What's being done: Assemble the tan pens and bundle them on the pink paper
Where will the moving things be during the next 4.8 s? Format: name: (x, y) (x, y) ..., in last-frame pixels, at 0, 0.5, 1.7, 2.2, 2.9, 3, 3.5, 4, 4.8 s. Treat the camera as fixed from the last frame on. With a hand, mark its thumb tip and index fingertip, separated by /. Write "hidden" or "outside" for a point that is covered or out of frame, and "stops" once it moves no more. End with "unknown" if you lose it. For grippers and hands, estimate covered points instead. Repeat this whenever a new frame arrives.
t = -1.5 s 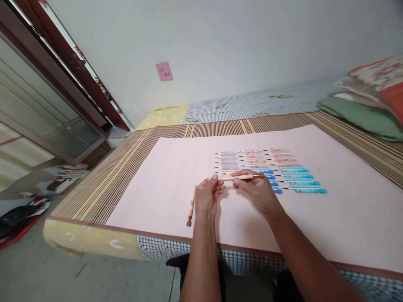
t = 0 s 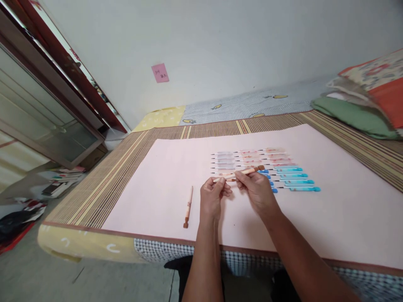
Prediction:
tan pen with brown end cap: (238, 174) (234, 173) (236, 174) (222, 178) (223, 179) (223, 179) (219, 186) (217, 185) (216, 192)
left hand: (226, 177)/(225, 182) (224, 175)/(221, 181) (229, 177)/(226, 180) (206, 174)/(209, 177) (207, 173)/(210, 176) (207, 173)/(209, 175) (206, 174)/(208, 177) (204, 173)/(207, 178) (210, 174)/(211, 178)
right hand: (235, 171)/(239, 181) (240, 169)/(233, 169) (237, 169)/(234, 175) (242, 175)/(220, 176) (252, 174)/(221, 175) (248, 179)/(222, 175) (241, 197)/(218, 180) (240, 201)/(218, 182) (220, 197)/(221, 201)

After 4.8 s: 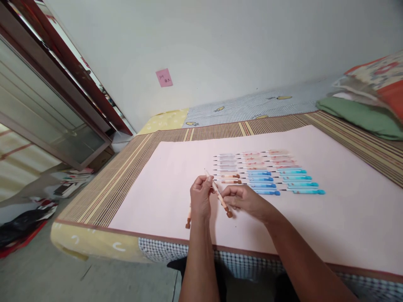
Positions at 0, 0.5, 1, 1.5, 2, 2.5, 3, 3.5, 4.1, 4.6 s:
tan pen with brown end cap: (218, 193) (212, 197) (208, 198) (204, 202) (206, 209) (202, 210) (198, 209) (197, 207) stops
left hand: (212, 176)/(213, 180) (207, 178)/(213, 178) (205, 179)/(206, 179) (203, 182)/(200, 180) (187, 190)/(186, 192) (195, 208)/(192, 206) stops
right hand: (222, 198)/(222, 203) (213, 204)/(217, 208) (211, 203)/(214, 203) (206, 203)/(211, 205) (202, 211)/(207, 207) (203, 209)/(204, 210) (203, 227)/(197, 222) (201, 224)/(198, 227) (198, 228)/(194, 230) (198, 227)/(195, 229)

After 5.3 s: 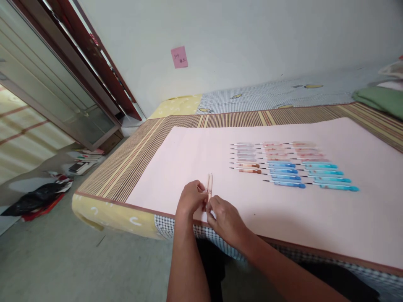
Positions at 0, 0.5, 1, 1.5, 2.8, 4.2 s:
left hand: (207, 196)/(205, 192) (205, 195)/(205, 192) (204, 191)/(204, 192) (203, 189)/(203, 190) (222, 157)/(222, 164) (226, 157)/(226, 166)
right hand: (212, 210)/(209, 211) (210, 211)/(208, 212) (209, 211)/(207, 210) (208, 211)/(207, 212) (260, 161)/(256, 165) (253, 168)/(248, 171)

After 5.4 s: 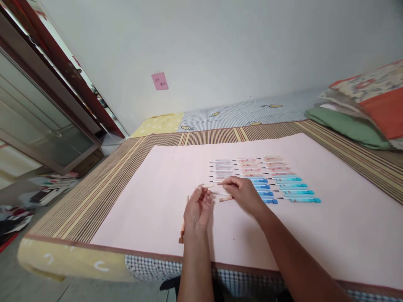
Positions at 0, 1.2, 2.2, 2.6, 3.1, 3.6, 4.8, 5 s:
tan pen barrel with brown cap: (227, 199) (231, 204) (229, 205) (229, 205) (230, 206) (229, 206) (226, 202) (225, 187)
tan pen tip section: (207, 187) (198, 187) (207, 184) (207, 185) (204, 188) (205, 186) (197, 188) (196, 187)
thin pen refill: (219, 194) (219, 184) (218, 183) (219, 183) (216, 186) (217, 185) (207, 183) (208, 184)
left hand: (203, 185)/(203, 187) (194, 184)/(195, 188) (209, 184)/(207, 182) (212, 184)/(208, 181) (208, 182)/(208, 187) (212, 186)/(208, 181) (195, 184)/(200, 187) (193, 184)/(198, 187)
right hand: (223, 186)/(221, 188) (227, 185)/(227, 189) (221, 184)/(221, 184) (223, 180)/(228, 189) (219, 185)/(221, 190) (220, 180)/(224, 194) (228, 199)/(228, 203) (223, 188)/(224, 191)

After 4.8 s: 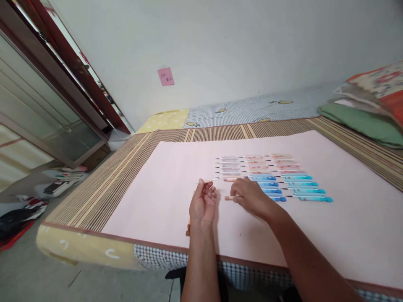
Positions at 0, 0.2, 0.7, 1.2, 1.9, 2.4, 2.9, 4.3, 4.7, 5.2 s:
tan pen barrel with brown cap: (232, 198) (233, 182) (234, 179) (234, 178) (228, 181) (225, 186) (224, 187) (227, 192) (225, 196) (220, 195)
left hand: (201, 179)/(206, 182) (199, 179)/(204, 182) (202, 177)/(205, 182) (200, 176)/(203, 183) (209, 177)/(208, 181) (214, 181)/(213, 180) (213, 181)/(211, 179) (213, 181)/(216, 180) (204, 179)/(204, 182) (204, 179)/(204, 179)
right hand: (234, 195)/(234, 199) (230, 184)/(231, 186) (231, 180)/(230, 180) (232, 179)/(231, 179) (229, 181)/(229, 187) (226, 185)/(230, 193) (225, 187)/(231, 198) (222, 188)/(222, 204) (233, 183)/(225, 189) (229, 208)/(220, 195)

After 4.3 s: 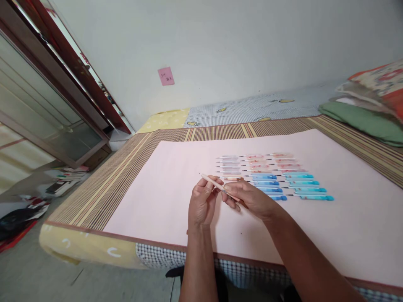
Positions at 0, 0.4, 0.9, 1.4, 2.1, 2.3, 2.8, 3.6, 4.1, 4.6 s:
tan pen barrel with brown cap: (227, 191) (225, 195) (220, 194) (221, 210) (214, 219) (205, 224) (203, 224) (200, 221) (201, 220) (203, 218)
tan pen tip section: (210, 180) (207, 183) (205, 181) (211, 185) (208, 197) (203, 203) (201, 203) (202, 201) stops
left hand: (213, 180)/(217, 179) (204, 178)/(205, 181) (204, 178)/(205, 178) (214, 180)/(213, 180) (177, 185)/(176, 185) (169, 188)/(168, 188) (166, 191)/(165, 191) (172, 187)/(172, 187) (175, 185)/(176, 186) (176, 186)/(176, 186)
right hand: (223, 187)/(223, 203) (233, 182)/(226, 188) (229, 207)/(221, 194) (214, 198)/(218, 202) (207, 209)/(215, 216) (206, 211)/(213, 218) (211, 243)/(206, 237) (209, 229)/(208, 233) (201, 233)/(202, 236) (203, 236)/(204, 241)

